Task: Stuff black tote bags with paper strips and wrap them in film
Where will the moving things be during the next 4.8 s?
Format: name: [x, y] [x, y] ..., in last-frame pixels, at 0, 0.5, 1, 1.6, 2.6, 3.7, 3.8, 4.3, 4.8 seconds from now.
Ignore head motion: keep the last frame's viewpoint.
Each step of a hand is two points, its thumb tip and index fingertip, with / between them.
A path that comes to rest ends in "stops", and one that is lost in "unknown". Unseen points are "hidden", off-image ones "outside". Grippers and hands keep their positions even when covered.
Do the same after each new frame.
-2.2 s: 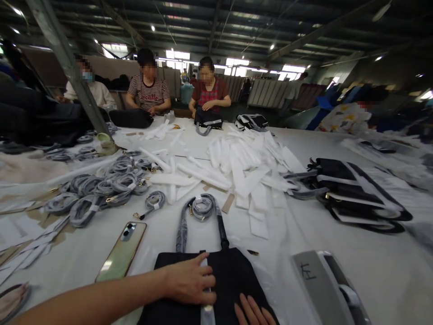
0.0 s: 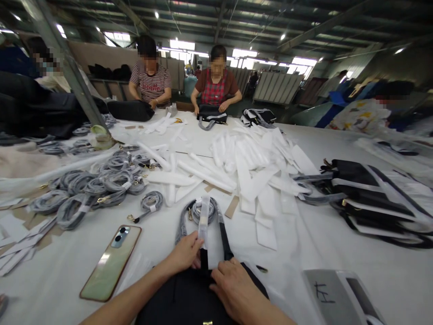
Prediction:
black tote bag: [202, 302] [202, 293] [203, 292] [208, 281] [195, 264] [204, 287] [204, 288] [205, 282] [205, 280]
translucent strap sleeve: [204, 224] [204, 225] [204, 226] [204, 218] [208, 224] [194, 223] [194, 224] [188, 205] [185, 193]
left hand: [205, 238]/[202, 245] [205, 247]/[201, 256] [203, 255]/[206, 258] [204, 222]/[203, 226] [209, 230]/[208, 234] [198, 205]/[197, 215] [195, 199]/[196, 208] [182, 173]/[186, 179] [179, 165]/[182, 172]
right hand: [213, 277]/[213, 280] [208, 249]/[213, 262] [205, 259]/[205, 265] [206, 246]/[202, 249] [211, 237]/[203, 233] [197, 251]/[194, 249] [198, 248]/[195, 250] [201, 244]/[195, 241] [203, 241]/[199, 244]

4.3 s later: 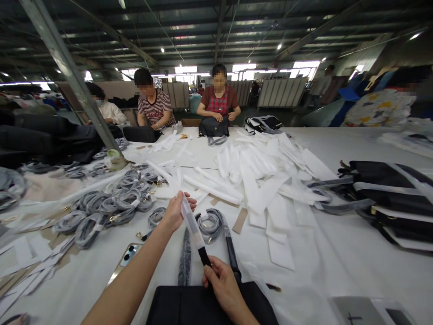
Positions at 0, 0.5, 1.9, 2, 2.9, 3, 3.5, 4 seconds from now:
black tote bag: [210, 309] [209, 307] outside outside outside outside outside outside
translucent strap sleeve: [190, 221] [187, 208] outside outside outside outside outside outside
left hand: [183, 189]/[188, 195] [179, 182]/[183, 187] [166, 298]/[166, 301] outside outside outside outside outside
right hand: [203, 263]/[199, 260] [206, 260]/[203, 264] [203, 280]/[200, 271] [192, 311]/[190, 283] unknown

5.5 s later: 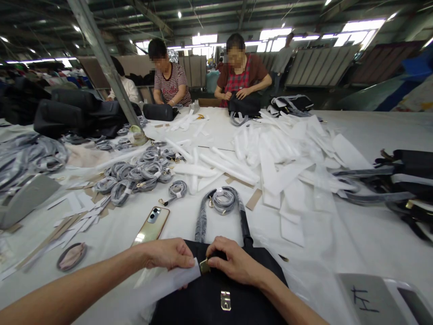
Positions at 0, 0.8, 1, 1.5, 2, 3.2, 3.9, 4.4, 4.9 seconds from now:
black tote bag: [223, 293] [226, 289] [226, 289] [228, 287] [227, 275] [231, 265] [228, 262] stops
translucent strap sleeve: [162, 287] [170, 279] [170, 278] [186, 252] [210, 222] [227, 186] [217, 186] stops
left hand: [198, 264]/[187, 276] [202, 263]/[194, 263] [204, 264]/[196, 261] [213, 244]/[207, 244] [229, 220]/[217, 224] [234, 206]/[227, 214] [229, 210]/[223, 218] [230, 211]/[226, 219] [230, 213]/[224, 221]
right hand: [209, 261]/[207, 259] [214, 250]/[212, 253] [215, 249]/[213, 253] [215, 241]/[214, 246] [221, 230]/[220, 219] [232, 215]/[226, 223] [228, 220]/[222, 223] [231, 217]/[225, 220] [229, 222]/[223, 223]

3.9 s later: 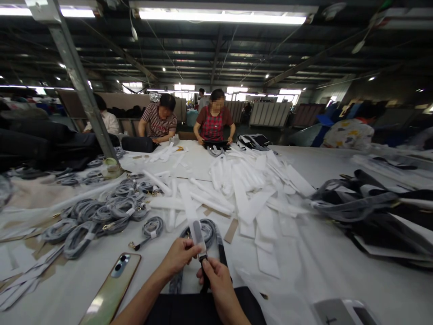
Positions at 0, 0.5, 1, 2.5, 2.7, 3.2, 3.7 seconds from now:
black tote bag: [203, 311] [204, 310] [204, 308] [215, 305] [212, 305] stops
right hand: [203, 257]/[197, 261] [205, 252]/[201, 257] [203, 258]/[198, 261] [208, 259]/[200, 257] [208, 259]/[200, 264] [209, 259]/[203, 267] [206, 262]/[201, 272]

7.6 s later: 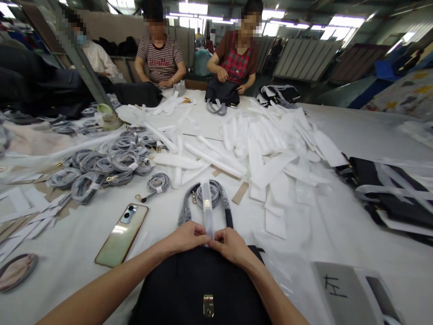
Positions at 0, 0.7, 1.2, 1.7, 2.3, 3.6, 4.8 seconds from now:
black tote bag: [206, 291] [207, 279] [208, 286] [209, 291] outside outside outside
translucent strap sleeve: [208, 212] [209, 214] [208, 214] [214, 216] [207, 324] outside [212, 286]
left hand: [209, 241]/[204, 246] [204, 248]/[203, 248] [208, 243]/[206, 247] [208, 247]/[204, 248] [179, 316]/[195, 299] outside/[213, 298] unknown
right hand: [211, 244]/[217, 250] [212, 242]/[217, 252] [211, 237]/[218, 251] [209, 204]/[212, 212] outside/[196, 313] [213, 312]/[213, 322] [299, 221]/[297, 205]

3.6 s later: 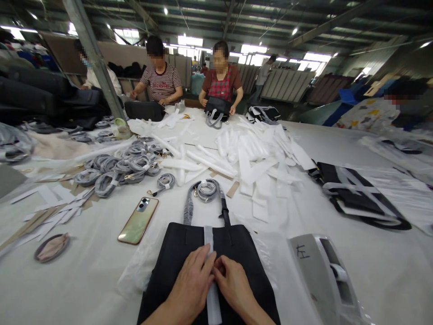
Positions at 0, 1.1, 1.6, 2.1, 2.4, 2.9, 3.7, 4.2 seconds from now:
black tote bag: [210, 280] [231, 247] [231, 247] [231, 247] [231, 247] [247, 265] [256, 262] [257, 259]
translucent strap sleeve: [211, 275] [215, 245] stops
white foam strip: [260, 210] [260, 210] [313, 228] [243, 253] [296, 266] [264, 250] [245, 264] [244, 259]
right hand: [215, 265]/[215, 272] [277, 204]/[276, 193] [336, 221]/[336, 209] [277, 306]/[266, 271] [304, 274]/[289, 267] [278, 256]/[274, 257] [286, 296]/[280, 296] [274, 308]/[277, 318]

